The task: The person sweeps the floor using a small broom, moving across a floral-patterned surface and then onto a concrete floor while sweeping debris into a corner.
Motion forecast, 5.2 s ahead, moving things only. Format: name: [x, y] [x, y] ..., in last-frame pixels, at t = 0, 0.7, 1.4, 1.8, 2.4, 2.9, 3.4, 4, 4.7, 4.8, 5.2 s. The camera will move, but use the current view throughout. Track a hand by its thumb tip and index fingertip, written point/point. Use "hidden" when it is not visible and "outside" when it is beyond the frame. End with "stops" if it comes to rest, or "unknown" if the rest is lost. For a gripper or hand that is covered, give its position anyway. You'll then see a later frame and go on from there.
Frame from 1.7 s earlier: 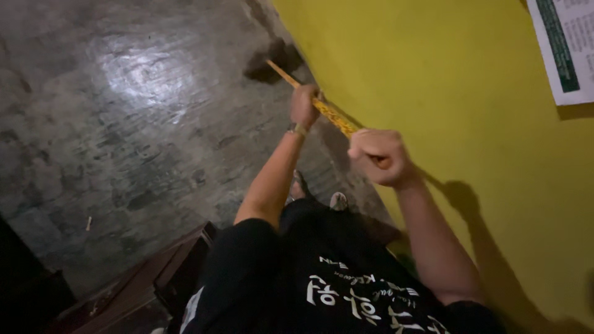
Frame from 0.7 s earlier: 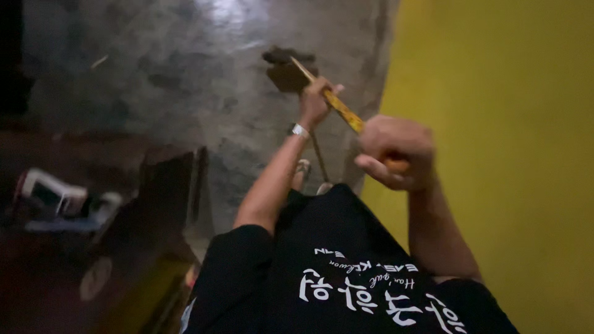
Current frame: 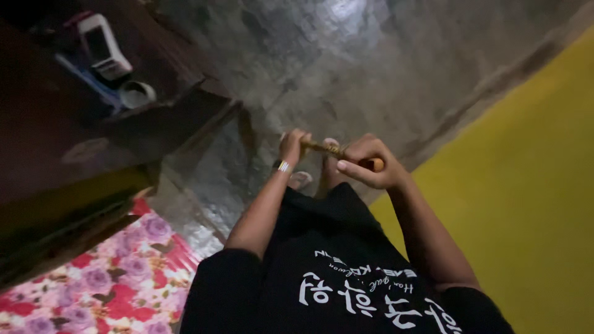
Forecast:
broom with yellow patterned handle: [306, 144] [374, 106] [425, 55] [366, 124] [391, 94] [430, 94] [427, 103] [452, 96] [451, 70] [466, 60] [390, 114]
left hand: [309, 137]/[306, 137] [361, 109]/[354, 114] [426, 63]/[414, 68] [358, 113]/[348, 125] [387, 94]/[382, 97] [415, 91]/[402, 100] [394, 109]/[394, 110] [422, 98]/[413, 105] [437, 76]/[428, 73] [450, 69]/[440, 68] [369, 113]/[363, 119]
right hand: [342, 164]/[371, 168] [486, 114]/[498, 120] [454, 89]/[488, 83] [472, 136]/[488, 130] [446, 110]/[475, 110] [541, 124]/[582, 118] [520, 110]/[552, 111] [584, 133]/outside [496, 104]/[523, 99] [509, 108]/[534, 99] [529, 122]/[538, 116]

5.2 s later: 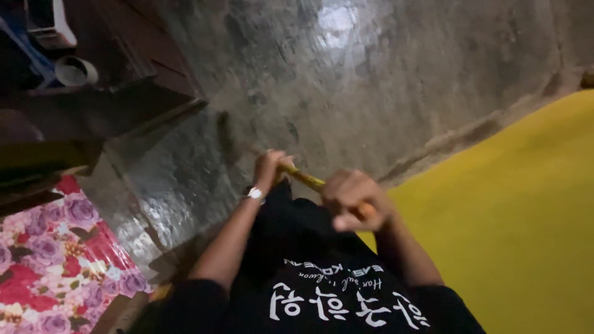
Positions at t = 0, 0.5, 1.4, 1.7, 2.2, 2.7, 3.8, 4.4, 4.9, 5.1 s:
broom with yellow patterned handle: [285, 168] [236, 88] outside outside outside outside outside outside outside outside
left hand: [290, 155]/[284, 159] [259, 102]/[253, 105] [335, 18]/[334, 25] [330, 3]/[319, 4] [217, 6]/[214, 16] outside outside outside outside outside
right hand: [338, 223]/[357, 217] [238, 81]/[270, 79] outside outside outside outside outside outside outside outside

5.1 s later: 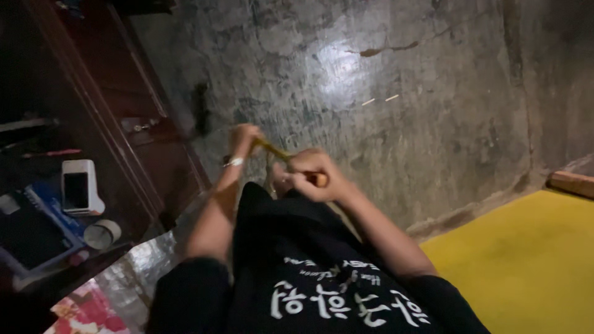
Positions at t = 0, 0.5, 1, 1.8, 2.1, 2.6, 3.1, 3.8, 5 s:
broom with yellow patterned handle: [257, 141] [351, 139] [274, 150] [337, 136] [232, 90] [282, 13] outside outside outside
left hand: [285, 127]/[281, 130] [356, 136]/[350, 140] [283, 136]/[282, 138] [338, 129]/[324, 133] [238, 93]/[229, 96] [305, 34]/[303, 43] [237, 16]/[242, 14] [320, 46]/[317, 43] [404, 27]/[417, 18]
right hand: [288, 182]/[307, 184] [347, 196]/[367, 195] [334, 182]/[359, 186] [387, 191]/[414, 196] [264, 111]/[290, 119] outside outside outside outside

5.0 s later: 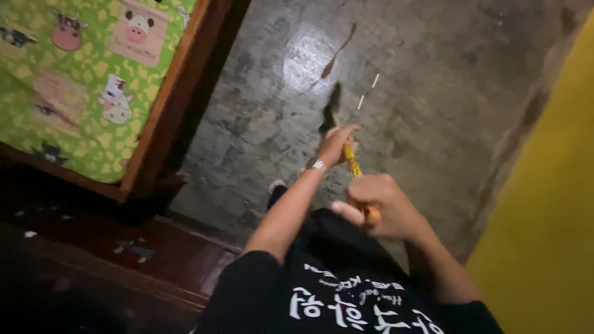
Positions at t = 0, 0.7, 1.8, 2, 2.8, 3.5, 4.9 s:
broom with yellow patterned handle: [347, 147] [198, 70] [216, 40] [267, 32] [212, 41] [272, 17] [153, 82]
left hand: [355, 145]/[358, 131] [213, 86]/[216, 90] [236, 83]/[235, 82] [283, 74]/[284, 74] [233, 79]/[225, 82] [300, 62]/[288, 59] [200, 109]/[189, 105]
right hand: [334, 206]/[364, 208] [197, 51]/[219, 56] outside outside outside outside/[242, 5] [99, 73]/[116, 96]

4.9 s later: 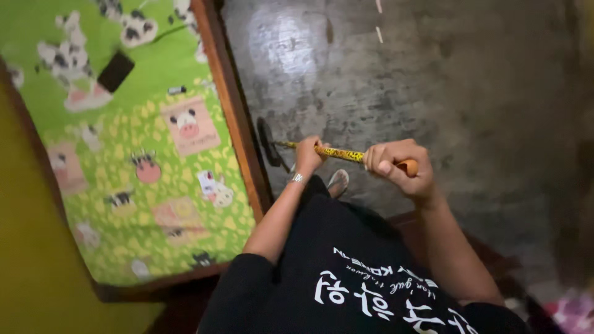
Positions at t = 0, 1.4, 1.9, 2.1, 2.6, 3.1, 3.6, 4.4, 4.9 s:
broom with yellow patterned handle: [319, 149] [457, 212] [459, 113] [476, 145] [437, 84] [574, 187] [517, 154] [575, 214] outside
left hand: [329, 144]/[318, 148] [416, 210]/[415, 205] [420, 129]/[421, 122] [426, 168]/[432, 163] [407, 97]/[408, 94] [519, 190]/[508, 183] [465, 150]/[466, 148] [513, 205]/[513, 198] [525, 101]/[528, 98]
right hand: [380, 167]/[388, 176] [550, 268]/[526, 273] [579, 184]/[532, 196] outside [488, 99]/[503, 117] outside outside outside outside

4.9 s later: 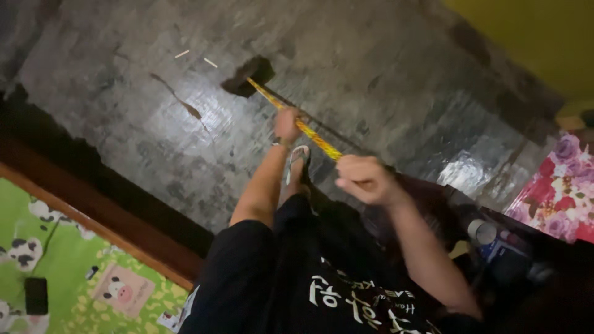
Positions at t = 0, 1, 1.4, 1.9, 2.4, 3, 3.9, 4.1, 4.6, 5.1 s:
broom with yellow patterned handle: [296, 121] [320, 63] [461, 100] [385, 67] [549, 95] [433, 58] outside outside outside outside
left hand: [302, 122]/[301, 119] [319, 77]/[314, 76] [444, 116]/[443, 111] [363, 82]/[358, 81] [514, 127]/[510, 119] [397, 77]/[391, 72] [411, 24]/[408, 20] [412, 8]/[407, 5] [505, 28]/[504, 21] outside
right hand: [339, 182]/[347, 183] [383, 90]/[383, 90] [497, 64]/[528, 74] [477, 86]/[486, 91] outside [561, 74]/[557, 77] outside outside outside outside

